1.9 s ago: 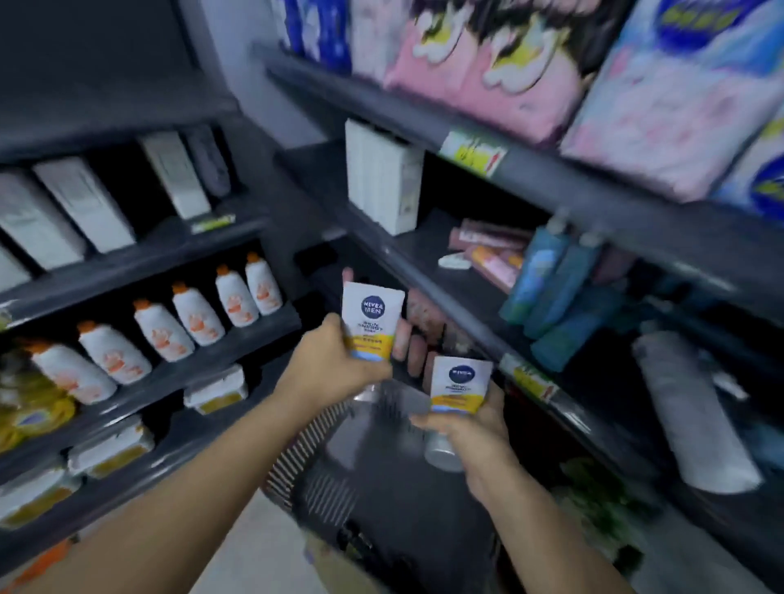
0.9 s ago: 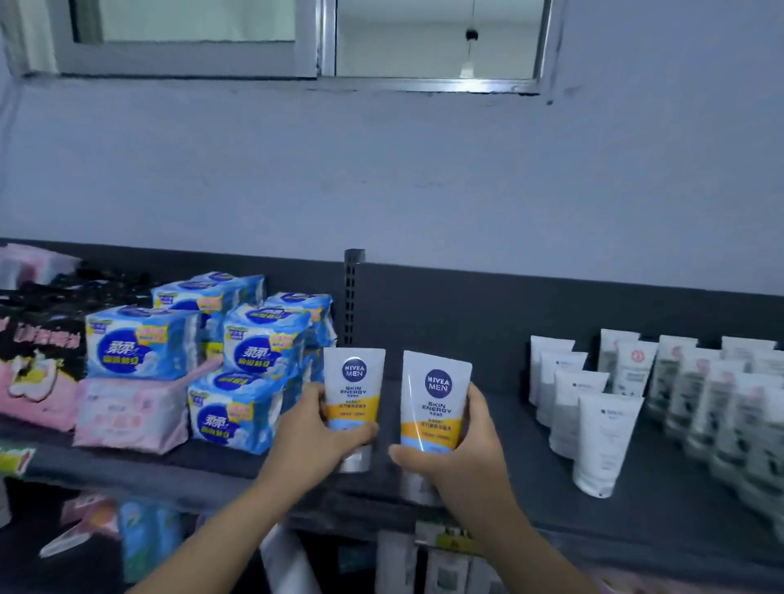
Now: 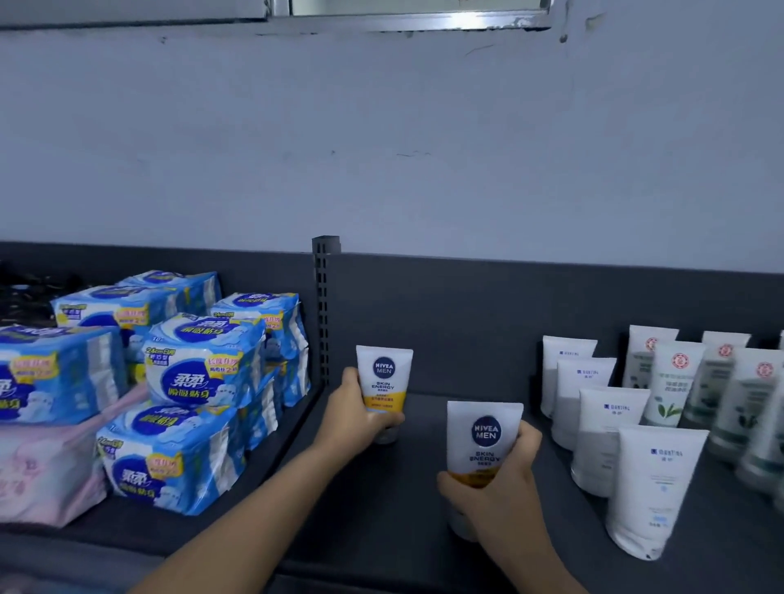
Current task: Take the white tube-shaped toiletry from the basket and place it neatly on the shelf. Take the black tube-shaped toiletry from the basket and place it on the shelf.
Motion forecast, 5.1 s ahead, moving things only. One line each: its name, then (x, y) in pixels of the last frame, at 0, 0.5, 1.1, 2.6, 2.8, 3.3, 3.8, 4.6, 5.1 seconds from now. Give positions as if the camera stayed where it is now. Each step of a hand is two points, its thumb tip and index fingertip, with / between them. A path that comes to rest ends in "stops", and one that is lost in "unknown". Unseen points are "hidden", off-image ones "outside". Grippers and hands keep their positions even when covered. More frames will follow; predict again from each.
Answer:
white and yellow Nivea Men tube: (383, 389) (386, 365) (385, 358) (388, 334) stops
white and yellow Nivea Men tube: (481, 458) (481, 465) (482, 463) (378, 382) (380, 380) (380, 377) (377, 384) stops
left hand: (402, 418)/(372, 386) (392, 408)/(370, 370) (389, 414)/(352, 353) (381, 430)/(367, 386) (387, 423)/(371, 384) (382, 426)/(367, 383) (363, 420)/(329, 377) outside outside
right hand: (442, 485)/(486, 434) (437, 500)/(490, 445) (443, 491)/(493, 451) (383, 417)/(402, 386) (378, 420)/(400, 386) (382, 430)/(407, 393) (392, 432)/(422, 408) outside outside

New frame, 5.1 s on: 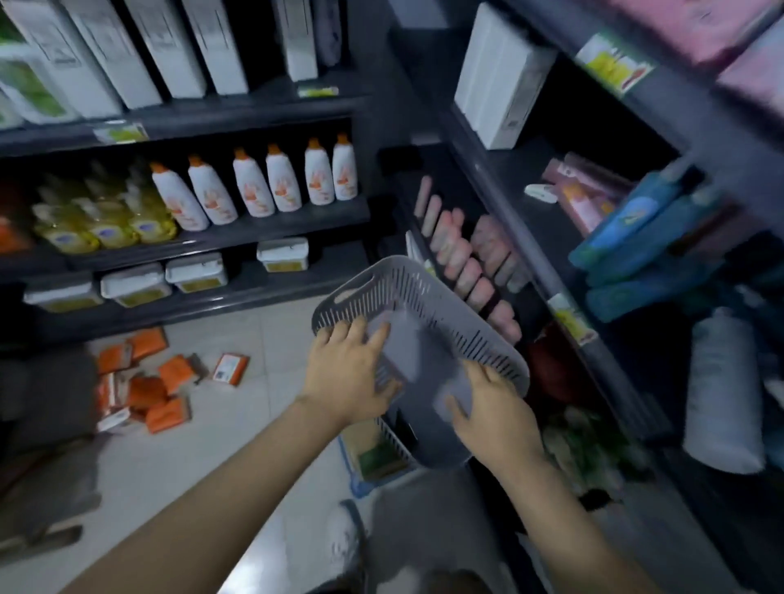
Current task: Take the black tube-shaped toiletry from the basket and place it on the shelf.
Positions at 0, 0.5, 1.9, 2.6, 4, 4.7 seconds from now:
black tube with red band: hidden hidden (440, 346) (753, 362) hidden hidden
black tube with purple band: hidden hidden (381, 372) (585, 301) outside outside
left hand: (401, 380)/(387, 315) (374, 367)/(374, 330) (423, 354)/(396, 355) (608, 358)/(641, 289) unknown
right hand: (447, 391)/(462, 351) (412, 462)/(397, 414) (423, 375)/(439, 356) (632, 358)/(732, 353) unknown

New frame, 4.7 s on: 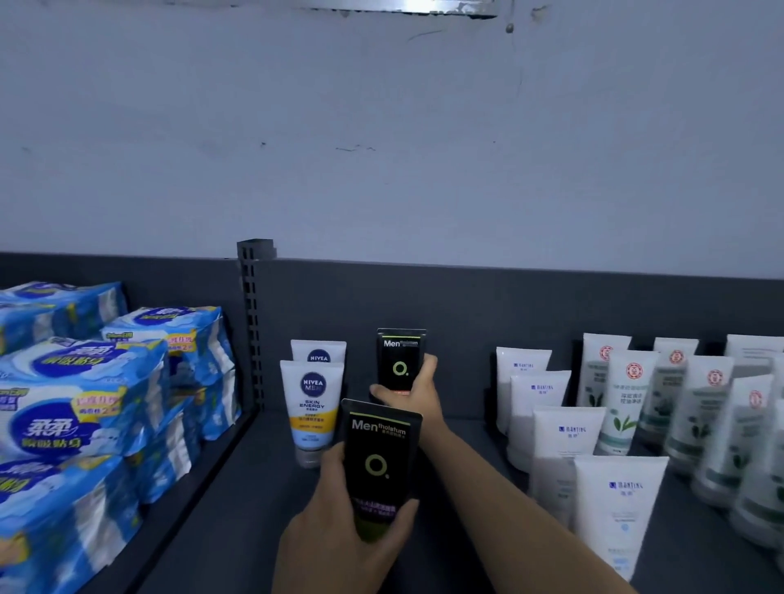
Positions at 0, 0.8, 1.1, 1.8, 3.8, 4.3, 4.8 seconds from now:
black tube with red band: (399, 365) (394, 339) stops
black tube with purple band: (377, 472) (393, 391) (399, 391) (400, 394) stops
left hand: (426, 497)/(359, 429) (428, 407)/(373, 382) (433, 411)/(379, 383) (419, 428)/(387, 411) unknown
right hand: (374, 388)/(407, 364) (448, 382)/(438, 405) (445, 396)/(444, 419) (426, 406)/(406, 419) unknown

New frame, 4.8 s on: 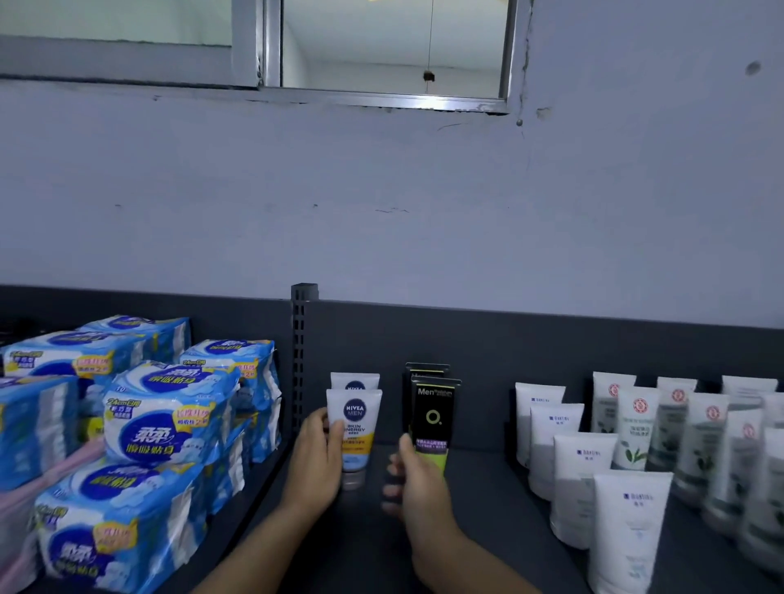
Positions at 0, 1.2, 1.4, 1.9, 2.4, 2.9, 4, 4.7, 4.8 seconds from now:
black tube with red band: (424, 374) (434, 373) (432, 372) (429, 372) (429, 372) (432, 391) stops

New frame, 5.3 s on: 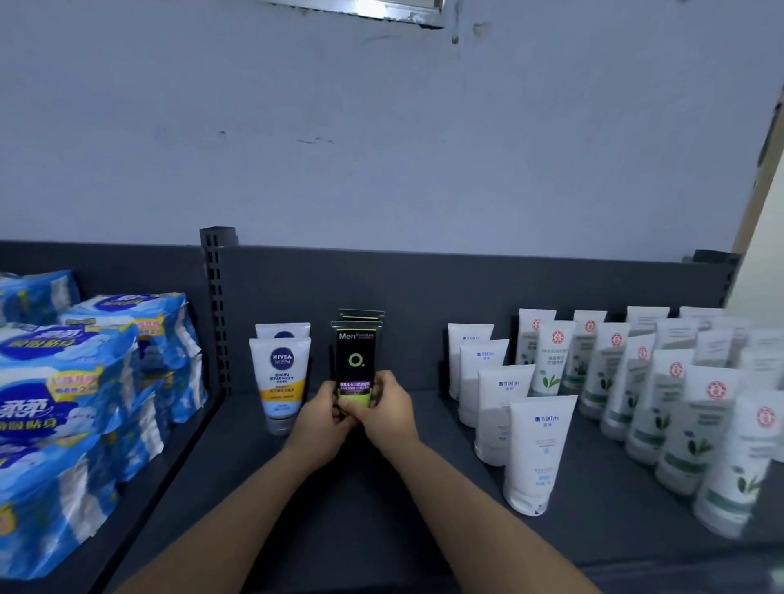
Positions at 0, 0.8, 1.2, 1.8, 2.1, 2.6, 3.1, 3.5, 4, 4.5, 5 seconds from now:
white green-tea tube with red logo: (744, 463) (744, 463) (744, 463) (744, 463) (744, 463) (744, 463) (744, 463) (744, 463) (744, 463) (694, 445) (581, 395)
white tube with blue square logo: (537, 453) (537, 453) (537, 453) (512, 451) (507, 453) (515, 456) (500, 452) (535, 453) stops
left hand: (353, 418)/(349, 393) (477, 422)/(448, 384) (568, 464)/(464, 391) (466, 365)/(518, 376) (472, 367)/(510, 373) (469, 366)/(518, 395) (436, 381)/(422, 387) (487, 366)/(442, 345) (759, 512)/(688, 432) (719, 489)/(695, 447) (593, 429)/(572, 399)
right hand: (343, 405)/(363, 386) (472, 288)/(473, 283) (586, 367)/(511, 390) (540, 364)/(480, 381) (544, 364)/(481, 377) (561, 369)/(515, 374) (575, 372)/(517, 371) (606, 374)/(565, 385) (758, 337)/(760, 320) (762, 373)/(767, 362) (659, 449)/(683, 434)

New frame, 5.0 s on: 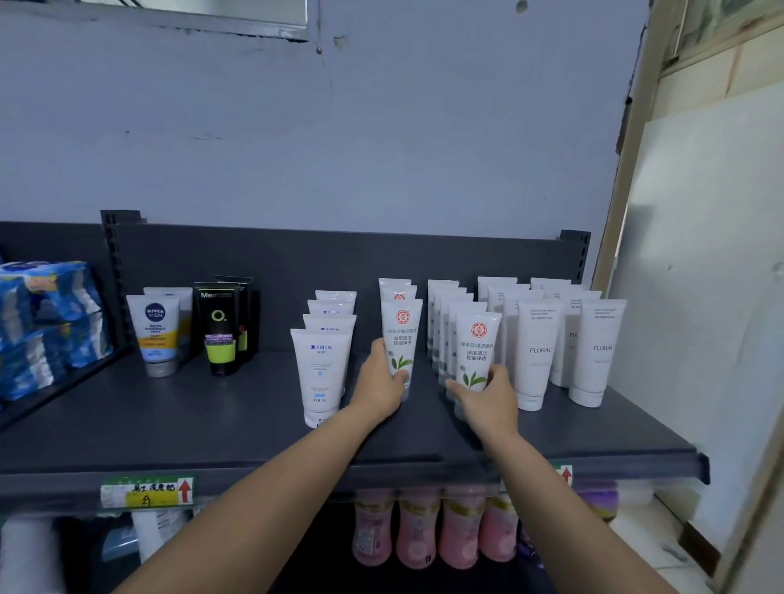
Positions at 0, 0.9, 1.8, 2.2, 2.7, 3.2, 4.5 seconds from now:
white green-tea tube with red logo: (401, 343) (401, 303) stops
white green-tea tube with red logo: (474, 359) (410, 349) (402, 346) (402, 343) (402, 338) (402, 349) (402, 349)
left hand: (402, 369)/(393, 346) (385, 343)/(395, 334) (409, 359)/(401, 340) (409, 362)/(402, 341) (411, 358)/(377, 332) (560, 387)/(523, 350) (561, 391)/(541, 334)
right hand: (446, 382)/(473, 373) (393, 383)/(407, 371) (444, 380)/(466, 370) (444, 378)/(464, 371) (446, 384)/(477, 370) (576, 367)/(640, 344) (536, 341)/(524, 340)

